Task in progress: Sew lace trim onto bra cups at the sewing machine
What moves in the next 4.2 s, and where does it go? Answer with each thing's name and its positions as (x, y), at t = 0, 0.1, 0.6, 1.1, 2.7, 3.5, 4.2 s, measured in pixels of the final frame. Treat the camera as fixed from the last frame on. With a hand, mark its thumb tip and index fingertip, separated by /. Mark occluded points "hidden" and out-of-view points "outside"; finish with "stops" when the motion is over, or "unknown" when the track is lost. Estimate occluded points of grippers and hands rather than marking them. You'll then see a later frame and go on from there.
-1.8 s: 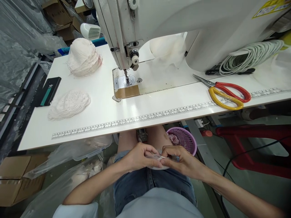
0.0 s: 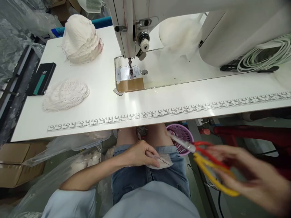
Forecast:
red and yellow scissors: (196, 164) (192, 170) (182, 171) (180, 168) hidden (226, 90) (226, 90)
sewn pale pink lace cup: (161, 161) (157, 161) (152, 159) (153, 159) (147, 163) (124, 156) (74, 29)
left hand: (161, 167)/(160, 160) (158, 166)/(158, 160) (154, 165)/(153, 160) (156, 166)/(153, 161) (148, 170)/(149, 162) (129, 162)/(129, 152) (43, 14)/(45, 15)

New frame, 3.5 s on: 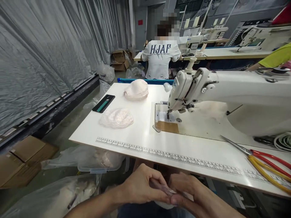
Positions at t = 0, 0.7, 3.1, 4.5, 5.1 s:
sewn pale pink lace cup: (165, 195) (137, 85) (137, 88) stops
pale lace piece: hidden hidden (154, 135) (161, 134) (158, 128)
pale lace piece: hidden hidden (181, 133) (190, 138) (199, 142)
left hand: (174, 204)/(169, 194) (129, 78)/(127, 77) (156, 130)/(152, 133) (163, 139)/(174, 135) (198, 137)/(213, 133)
right hand: (169, 194)/(176, 202) (143, 71)/(144, 73) (204, 127)/(197, 123) (191, 147)/(185, 135) (217, 113)/(214, 115)

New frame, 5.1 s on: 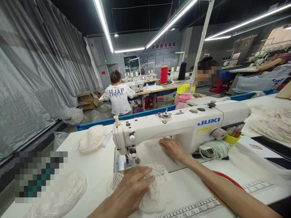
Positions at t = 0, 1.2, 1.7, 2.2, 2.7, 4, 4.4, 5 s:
pale lace piece: (155, 187) (150, 182) stops
sheer mesh lining piece: hidden outside outside outside (152, 183) (160, 193) stops
sheer mesh lining piece: hidden outside outside outside (150, 187) outside outside outside
left hand: (146, 185)/(156, 175) (216, 210)/(203, 186) outside outside (141, 181)/(144, 176) outside outside outside

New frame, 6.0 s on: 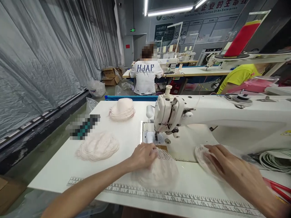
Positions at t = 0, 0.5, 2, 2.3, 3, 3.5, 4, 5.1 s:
pale lace piece: (158, 168) (156, 166) (157, 161) (156, 154) (162, 148) (163, 146) (160, 145) (157, 142)
sheer mesh lining piece: (216, 165) (227, 164) stops
sheer mesh lining piece: (156, 171) (156, 174) (156, 171) (155, 164) (163, 157) (163, 152) (161, 151) (158, 145)
left hand: (157, 152)/(156, 152) (156, 148)/(152, 156) (153, 147)/(158, 148) (151, 140)/(156, 142) (164, 161)/(161, 152) (158, 144)/(159, 147) (161, 154)/(162, 158) (158, 149)/(162, 149)
right hand: (205, 154)/(202, 149) (170, 158)/(165, 151) (169, 153)/(162, 150) (163, 151)/(161, 147) (165, 165)/(165, 158) (168, 151)/(166, 151) (171, 157)/(167, 162) (166, 159)/(162, 148)

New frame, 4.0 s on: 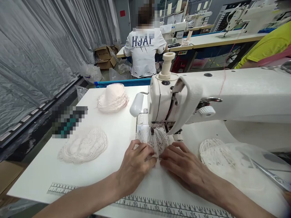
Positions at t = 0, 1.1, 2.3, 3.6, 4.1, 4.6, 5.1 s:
pale lace piece: (156, 142) (152, 139) (148, 131) (137, 137) (141, 171) outside outside
sheer mesh lining piece: (156, 153) (153, 144) (149, 135) (134, 140) (138, 182) outside outside
left hand: (155, 157)/(157, 160) (153, 150)/(157, 149) (148, 142)/(153, 142) (154, 165)/(142, 157) (147, 163)/(145, 149) outside outside
right hand: (168, 161)/(162, 167) (161, 166)/(158, 148) (160, 154)/(157, 144) (161, 146)/(159, 143) (155, 157)/(158, 162) unknown

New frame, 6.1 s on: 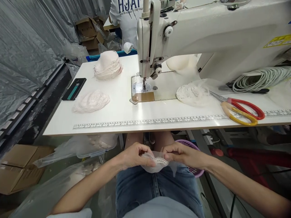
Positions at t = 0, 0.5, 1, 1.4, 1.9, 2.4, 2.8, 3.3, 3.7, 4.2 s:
pale lace piece: (155, 163) (155, 160) (158, 158) (159, 158) (156, 155) (153, 154) (155, 155) (157, 159) (155, 156) (153, 155)
sheer mesh lining piece: (157, 166) (156, 164) (161, 162) (161, 162) (158, 158) (154, 158) (154, 158) (155, 164) (155, 160) (153, 160)
left hand: (158, 166)/(154, 162) (157, 157)/(154, 158) (158, 163)/(157, 158) (155, 163)/(156, 158) (156, 160)/(157, 155) (152, 150)/(150, 152) (155, 154)/(152, 153) (157, 156)/(155, 157) (157, 154)/(156, 156) (151, 160)/(148, 156)
right hand: (165, 159)/(167, 166) (165, 164)/(164, 163) (162, 158)/(166, 162) (163, 157)/(169, 162) (160, 158)/(166, 161) (161, 159)/(161, 158) (166, 162)/(163, 159) (170, 165)/(165, 161) (158, 154)/(161, 155) (158, 154)/(162, 156)

